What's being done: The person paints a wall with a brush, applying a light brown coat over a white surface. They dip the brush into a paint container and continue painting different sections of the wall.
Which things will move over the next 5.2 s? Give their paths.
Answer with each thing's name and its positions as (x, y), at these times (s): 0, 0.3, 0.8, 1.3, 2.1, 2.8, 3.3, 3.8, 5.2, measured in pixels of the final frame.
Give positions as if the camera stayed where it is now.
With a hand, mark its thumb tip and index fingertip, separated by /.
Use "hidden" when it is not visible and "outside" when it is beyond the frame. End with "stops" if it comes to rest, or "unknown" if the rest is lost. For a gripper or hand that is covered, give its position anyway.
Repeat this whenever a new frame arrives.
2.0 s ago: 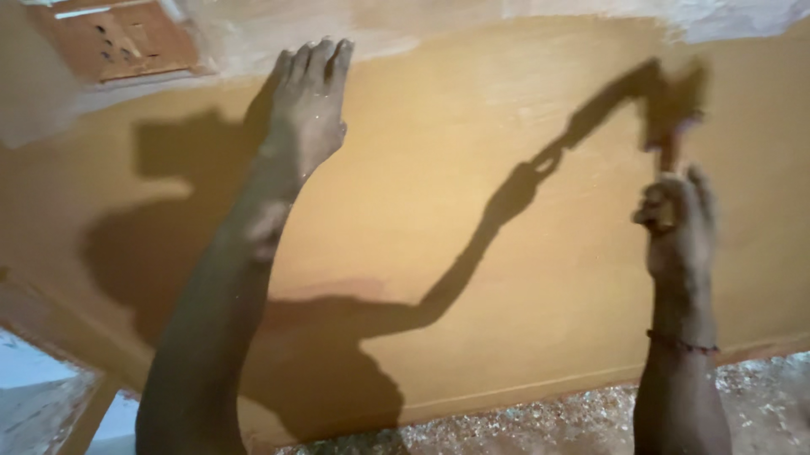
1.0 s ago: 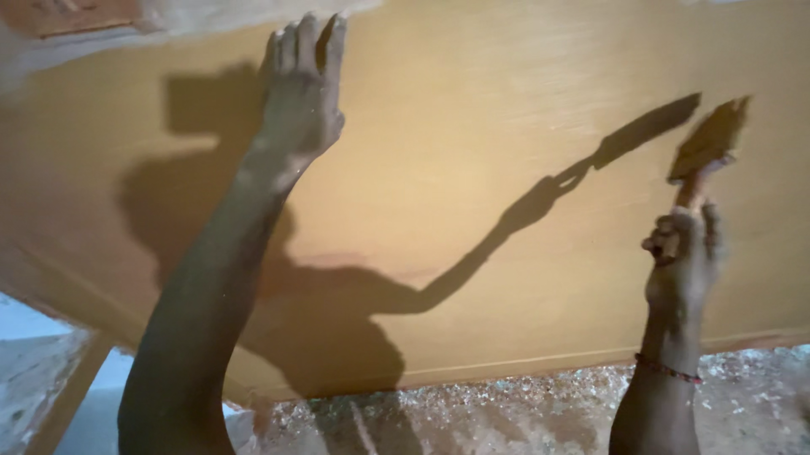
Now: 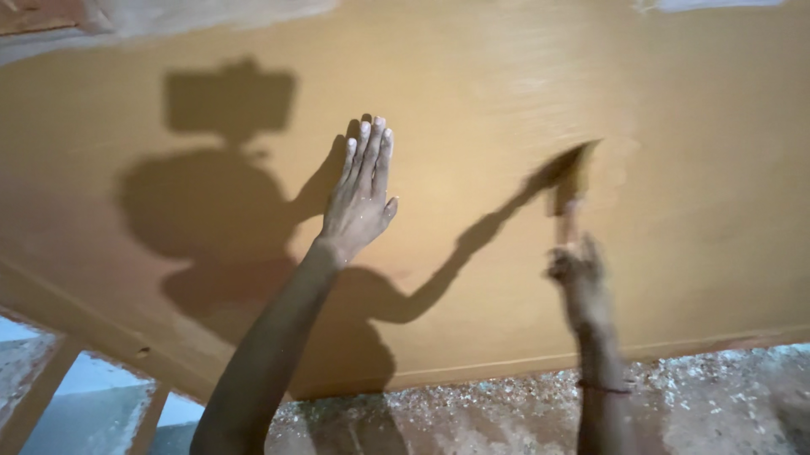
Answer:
wide paintbrush with orange handle: (570, 206) (434, 259) (645, 230) (544, 239) (578, 200) (497, 197) (762, 107) (592, 153) (479, 268)
left hand: (395, 199)/(385, 130) (393, 187)/(399, 124) (391, 201)/(384, 140) (401, 194)/(393, 130) (436, 167)/(434, 96) (434, 152)/(457, 76) (405, 156)/(407, 78) (414, 171)/(427, 100) (452, 194)/(456, 128)
right hand: (559, 254)/(577, 230) (473, 296)/(467, 273) (634, 265)/(652, 257) (567, 268)/(551, 259) (607, 242)/(600, 229) (547, 237)/(546, 216) (757, 148)/(759, 158) (615, 197)/(624, 183) (507, 306)/(510, 284)

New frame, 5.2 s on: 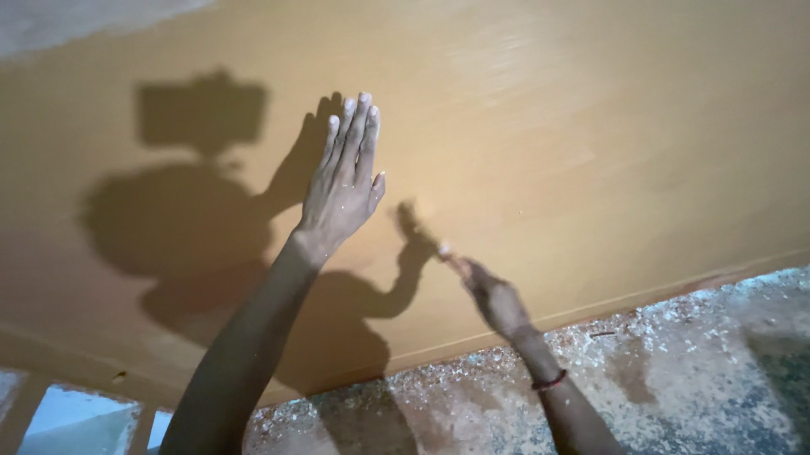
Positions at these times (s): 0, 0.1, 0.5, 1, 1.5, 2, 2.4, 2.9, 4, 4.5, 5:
wide paintbrush with orange handle: (438, 248) (420, 257) (664, 195) (446, 266) (557, 240) (520, 229) (550, 225) (332, 262) (441, 215) (207, 250) (342, 163)
left hand: (383, 178)/(370, 111) (386, 173)/(374, 104) (380, 194)/(358, 132) (396, 194)/(379, 132) (376, 195)/(356, 133) (348, 194)/(322, 133) (314, 201)/(280, 142) (227, 201)/(166, 141) (126, 223)/(49, 167) (107, 215)/(18, 151) (62, 218)/outside
right hand: (468, 281)/(470, 259) (455, 287)/(454, 266) (650, 237)/(660, 234) (480, 294)/(478, 277) (547, 269)/(543, 255) (530, 263)/(532, 267) (534, 254)/(548, 254) (361, 293)/(366, 278) (418, 248)/(443, 235) (247, 285)/(251, 254) (337, 205)/(355, 185)

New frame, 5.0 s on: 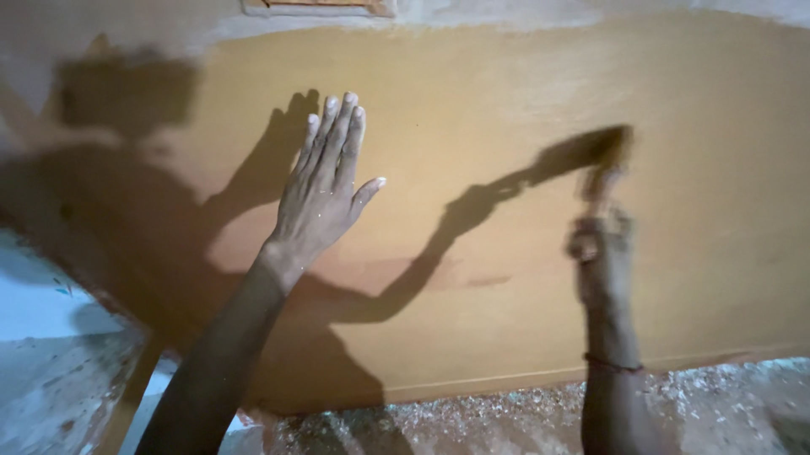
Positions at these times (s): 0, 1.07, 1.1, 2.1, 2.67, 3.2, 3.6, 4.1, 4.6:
wide paintbrush with orange handle: (602, 183) (502, 160) (471, 175) (368, 209) (539, 179) (335, 213) (490, 232) (370, 192) (549, 163)
left hand: (383, 182)/(357, 107) (397, 159)/(372, 76) (401, 158)/(377, 75) (345, 139)/(349, 70) (299, 159)/(269, 88) (297, 157)/(257, 89) (294, 162)/(259, 90) (337, 149)/(300, 78) (326, 149)/(293, 71)
right hand: (589, 220)/(603, 206) (533, 216)/(532, 195) (519, 224)/(514, 200) (401, 234)/(390, 202) (515, 227)/(536, 203) (365, 261)/(365, 232) (455, 276)/(462, 266) (408, 244)/(403, 219) (538, 216)/(552, 199)

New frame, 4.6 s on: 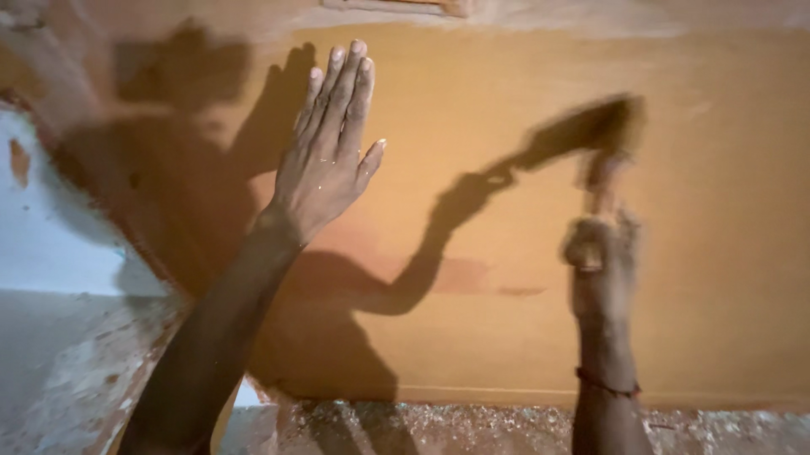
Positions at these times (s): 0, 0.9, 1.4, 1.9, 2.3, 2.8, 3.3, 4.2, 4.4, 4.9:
wide paintbrush with orange handle: (606, 174) (699, 173) (597, 224) (493, 259) (574, 261) (461, 285) (595, 287) (612, 291) (755, 333) (531, 320)
left hand: (383, 140)/(365, 60) (421, 163)/(413, 83) (454, 190)/(456, 112) (470, 200)/(460, 117) (449, 206)/(438, 123) (450, 217)/(441, 134) (458, 219)/(451, 142) (534, 236)/(552, 161) (539, 241)/(556, 172) (571, 277)/(591, 210)
right hand: (588, 228)/(606, 212) (732, 220)/(718, 217) (613, 277)/(618, 286) (513, 314)/(515, 299) (578, 310)/(581, 300) (482, 338)/(483, 325) (614, 334)/(605, 322) (627, 330)/(625, 324) (736, 358)/(742, 355) (573, 355)/(559, 341)

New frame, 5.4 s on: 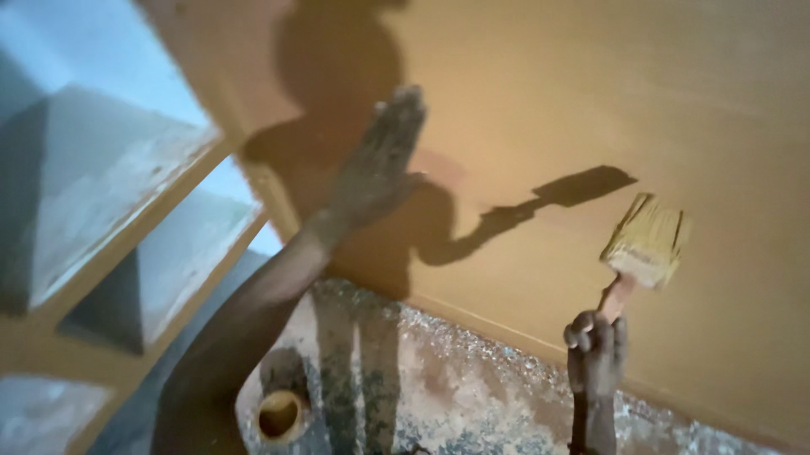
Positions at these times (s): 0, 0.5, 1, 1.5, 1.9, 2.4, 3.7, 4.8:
wide paintbrush with orange handle: (635, 265) (372, 345) (313, 419) (279, 447) (270, 430) (279, 430) (378, 254) (570, 157)
left hand: (426, 175)/(418, 108) (254, 348)/(208, 303) (243, 419)/(214, 390) outside/(227, 450) outside/(232, 437) (255, 442)/(237, 419) (202, 318)/(172, 293) (232, 87)/(190, 23)
right hand: (609, 321)/(605, 305) (392, 372)/(381, 361) (330, 446)/(328, 432) outside/(288, 451) (279, 442)/(280, 433) (279, 431)/(280, 425) (385, 302)/(394, 289) (558, 173)/(579, 159)

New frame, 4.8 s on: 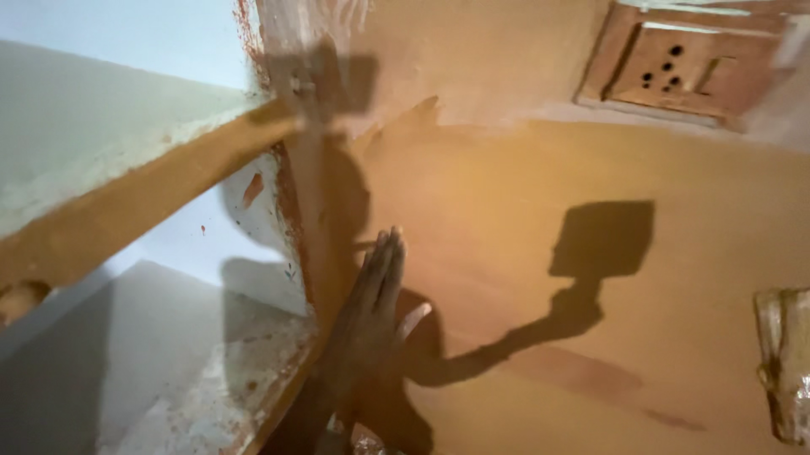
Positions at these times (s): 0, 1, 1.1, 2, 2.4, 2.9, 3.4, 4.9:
wide paintbrush with orange handle: (787, 379) (588, 239) (539, 220) (627, 242) (382, 157) (671, 258) (426, 206) (616, 318)
left hand: (422, 310)/(393, 246) (390, 142)/(393, 76) (388, 144)/(391, 79) (372, 129)/(376, 55) (349, 119)/(336, 40) (371, 128)/(374, 53) (356, 118)/(362, 44) (366, 166)/(367, 94)
right hand: (784, 406)/(790, 377) (606, 334)/(600, 320) (558, 291)/(551, 282) (597, 325)/(595, 320) (392, 214)/(388, 203) (617, 303)/(616, 291) (410, 275)/(414, 260) (570, 382)/(579, 364)

